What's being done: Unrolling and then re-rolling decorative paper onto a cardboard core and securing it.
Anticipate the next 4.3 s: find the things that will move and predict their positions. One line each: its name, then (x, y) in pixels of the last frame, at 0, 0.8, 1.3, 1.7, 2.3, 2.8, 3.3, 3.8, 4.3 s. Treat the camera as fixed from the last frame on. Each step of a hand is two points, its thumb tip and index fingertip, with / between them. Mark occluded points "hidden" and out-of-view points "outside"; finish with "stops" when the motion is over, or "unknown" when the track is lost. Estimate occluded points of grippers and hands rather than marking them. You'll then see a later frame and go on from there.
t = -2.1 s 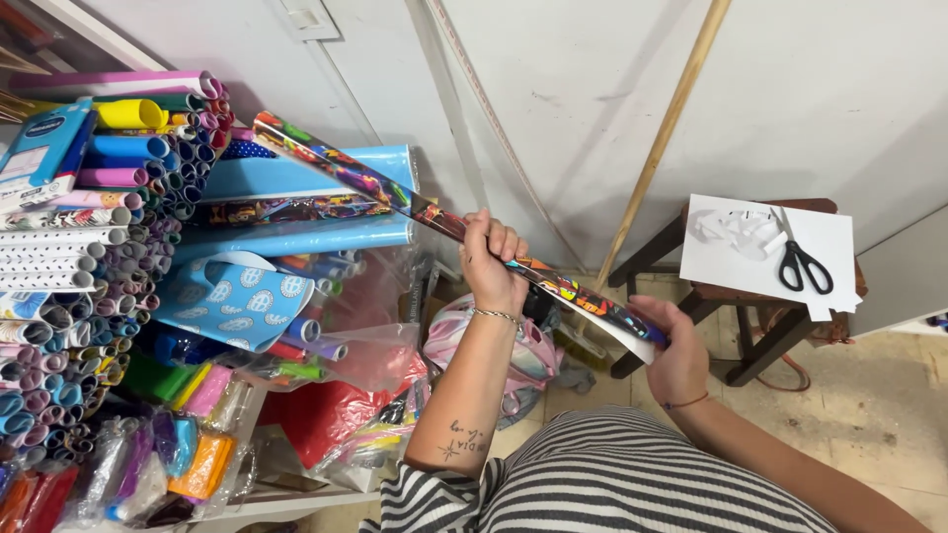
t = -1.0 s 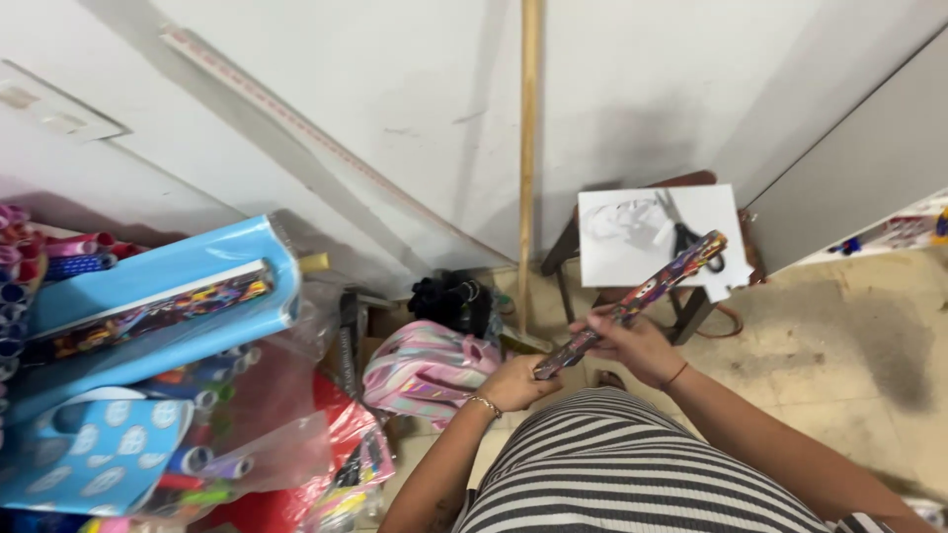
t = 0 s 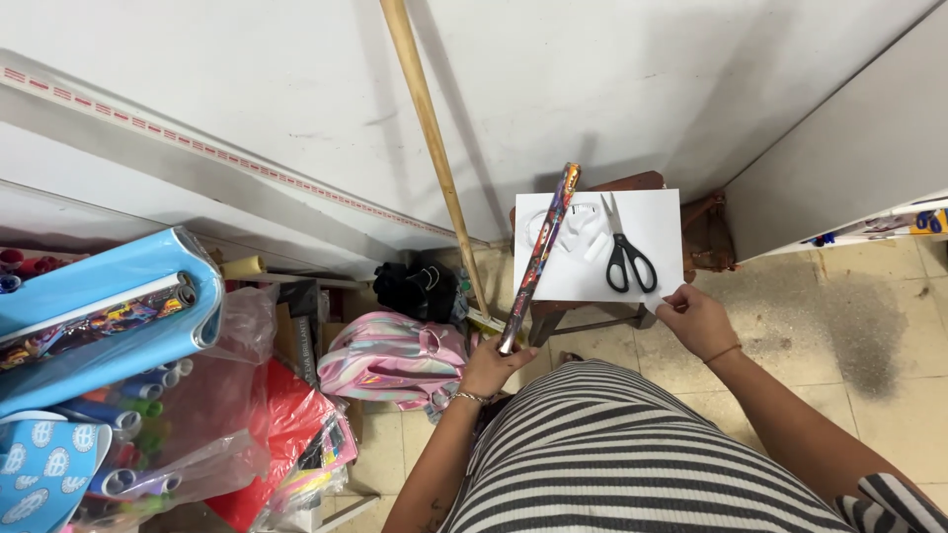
cartoon car print wrapping paper roll: (539, 261) (579, 310) (578, 311) (582, 305) (582, 265) (586, 278) (579, 256) (587, 274) (583, 250)
white paper strip: (653, 301) (582, 315) (570, 329) (566, 316) (564, 297) (565, 310) (561, 306) (566, 311) (562, 287)
left hand: (537, 352)/(520, 355) (563, 338)/(545, 322) (559, 347)/(537, 323) (566, 336)/(559, 306) (550, 315)/(545, 288) (549, 323)/(575, 316) (536, 311)/(571, 312) (545, 315)/(573, 317) (537, 295)/(552, 275)
right hand: (658, 311)/(670, 308) (571, 302)/(567, 291) (569, 323)/(564, 305) (574, 321)/(572, 295) (574, 311)/(580, 306) (579, 306)/(584, 292) (585, 311)/(580, 307) (582, 315)/(561, 281) (561, 279)/(556, 273)

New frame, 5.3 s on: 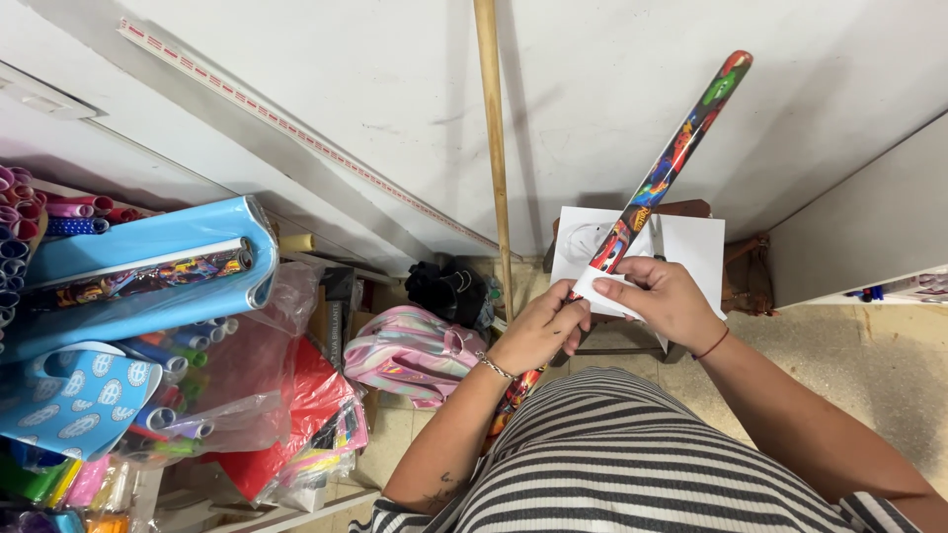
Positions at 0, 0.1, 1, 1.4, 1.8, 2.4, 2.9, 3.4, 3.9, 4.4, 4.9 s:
left hand: (583, 305)/(592, 298) (583, 304)/(591, 301) (590, 284)/(598, 323) (587, 301)/(587, 279) (587, 294)/(583, 279) (579, 283)/(599, 288) (589, 278)/(604, 300) (577, 278)/(590, 283) (581, 281)/(597, 291) (581, 286)/(584, 280) (576, 283)/(593, 280)
right hand: (594, 283)/(596, 274) (590, 286)/(592, 277) (598, 297)/(594, 288) (598, 287)/(596, 279) (588, 286)/(589, 269) (596, 289)/(595, 270) (599, 292)/(603, 288) (594, 285)/(604, 274) (600, 287)/(612, 283) stops

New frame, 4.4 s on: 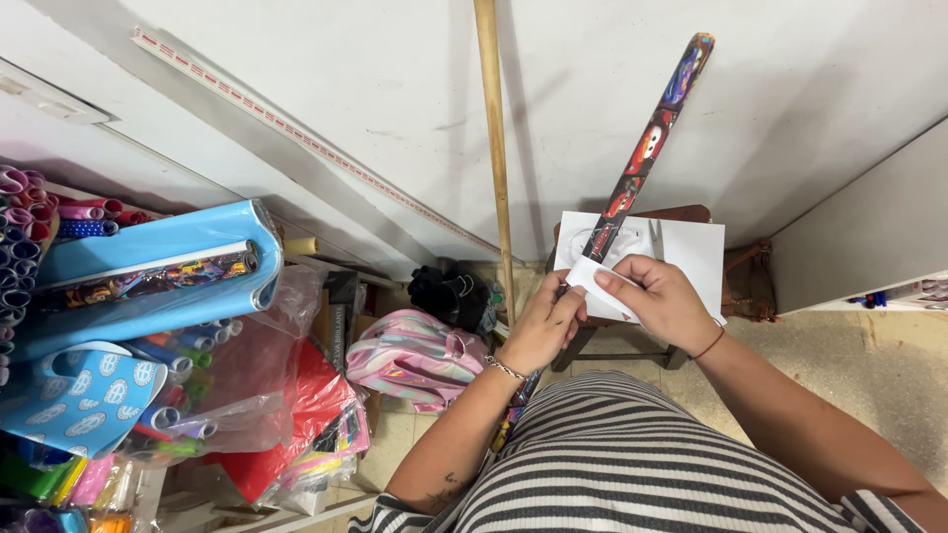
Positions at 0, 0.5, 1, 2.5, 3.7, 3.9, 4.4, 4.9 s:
white paper strip: (588, 277) (593, 278) (590, 277) (587, 287) (592, 296) (591, 278) (590, 279) (571, 283)
left hand: (580, 288)/(583, 283) (575, 285)/(592, 283) (574, 283)/(589, 281) (575, 293)/(573, 283) (576, 291)/(601, 330) (572, 270)/(586, 278) (571, 280)/(594, 289) (557, 292)/(566, 294)
right hand: (601, 277)/(610, 291) (608, 280)/(614, 287) (607, 280)/(615, 282) (588, 283)/(593, 294) (599, 295)/(579, 277) (599, 277)/(589, 257) (594, 284)/(584, 262) (571, 288)/(572, 275)

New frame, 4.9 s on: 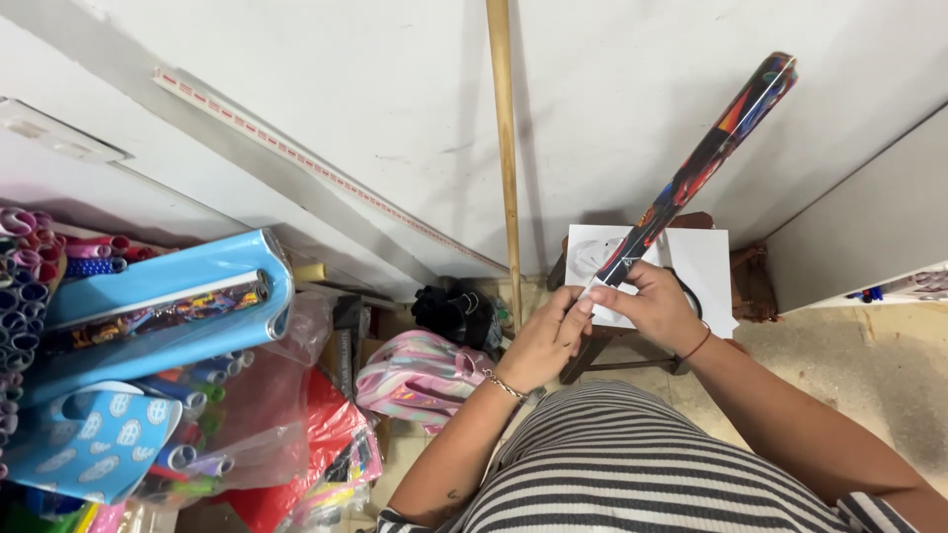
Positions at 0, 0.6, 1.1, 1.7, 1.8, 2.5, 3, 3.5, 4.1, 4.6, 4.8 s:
cartoon car print wrapping paper roll: (622, 262) (638, 277) (726, 246) (814, 231) (824, 234) (864, 239) (839, 214) (789, 220) (796, 210) (792, 208) (801, 211)
white paper strip: (595, 292) (607, 309) (694, 283) (772, 262) (783, 263) (823, 266) (810, 248) (763, 251) (767, 239) (765, 239) (775, 242)
small clear tape roll: hidden hidden hidden hidden hidden outside outside (790, 273) (780, 258) (783, 258) (792, 258)
left hand: (585, 300)/(591, 303) (608, 319)/(598, 298) (689, 278)/(700, 290) (778, 277)/(750, 259) (793, 277)/(764, 263) (839, 277)/(802, 265) (823, 258)/(796, 269) (771, 267)/(741, 255) (780, 254)/(744, 244) (772, 242)/(746, 249) (775, 243)/(762, 257)
right hand: (595, 296)/(594, 283) (611, 287)/(610, 292) (695, 288)/(685, 264) (783, 268)/(779, 263) (833, 264)/(831, 248) outside outside (780, 270)/(770, 265) (770, 261)/(765, 254) (780, 272)/(768, 251) (789, 262)/(778, 248)

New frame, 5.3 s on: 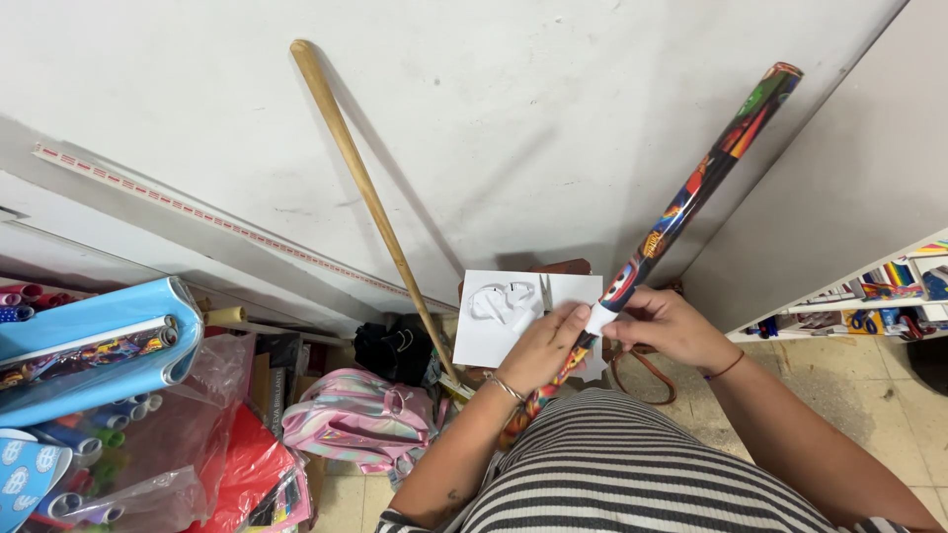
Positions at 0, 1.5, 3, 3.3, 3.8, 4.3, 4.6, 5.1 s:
cartoon car print wrapping paper roll: (622, 287) (607, 282) (578, 274) (585, 284) (577, 280) (563, 270) (543, 281) (507, 301)
white paper strip: (600, 318) (584, 311) (565, 304) (570, 315) (558, 310) (550, 309) (530, 315) (489, 329)
small clear tape roll: (615, 324) (603, 316) (582, 311) (587, 318) (585, 318) (570, 317) (561, 315) (515, 347)
left hand: (591, 311)/(597, 324) (560, 315)/(570, 311) (555, 307)/(560, 303) (555, 312)/(564, 297) (563, 310)/(559, 296) (531, 300)/(556, 294) (545, 314)/(546, 304) (502, 337)/(497, 319)
right hand: (610, 333)/(597, 312) (606, 318)/(603, 319) (582, 329)/(596, 333) (580, 314)/(591, 332) (574, 323)/(584, 326) (574, 329)/(583, 329) (569, 322)/(578, 331) (523, 354)/(526, 369)

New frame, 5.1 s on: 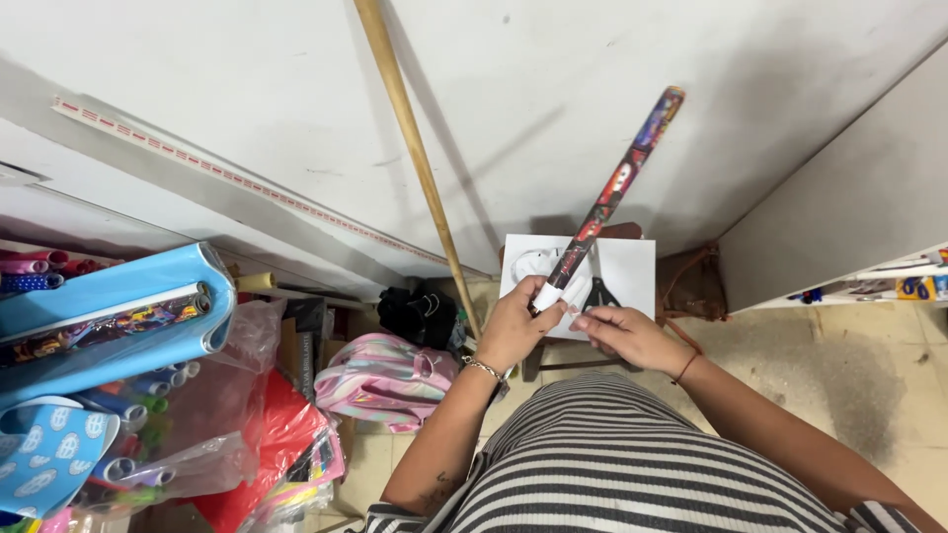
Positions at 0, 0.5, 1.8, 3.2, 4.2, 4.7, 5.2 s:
cartoon car print wrapping paper roll: (567, 266) (533, 273) (494, 277) (511, 303) (530, 298) (530, 299) (509, 282)
white paper strip: (548, 296) (515, 299) (483, 312) (502, 336) (519, 329) (519, 330) (503, 314)
small clear tape roll: (573, 314) (531, 324) (507, 330) (525, 365) (538, 365) (539, 365) (531, 338)
black-handled scissors: (598, 289) (597, 291) (604, 321) (575, 320) (620, 291) (609, 288) (594, 294)
left hand: (563, 304)/(555, 285) (531, 310)/(522, 288) (501, 320)/(487, 294) (520, 352)/(502, 322) (537, 353)/(523, 322) (538, 349)/(520, 317) (519, 323)/(497, 296)
right hand: (581, 321)/(581, 336) (594, 317)/(618, 327) (637, 349)/(656, 328) (611, 315)/(624, 306) (639, 316)/(670, 327) (619, 321)/(627, 309) (521, 367)/(512, 301)

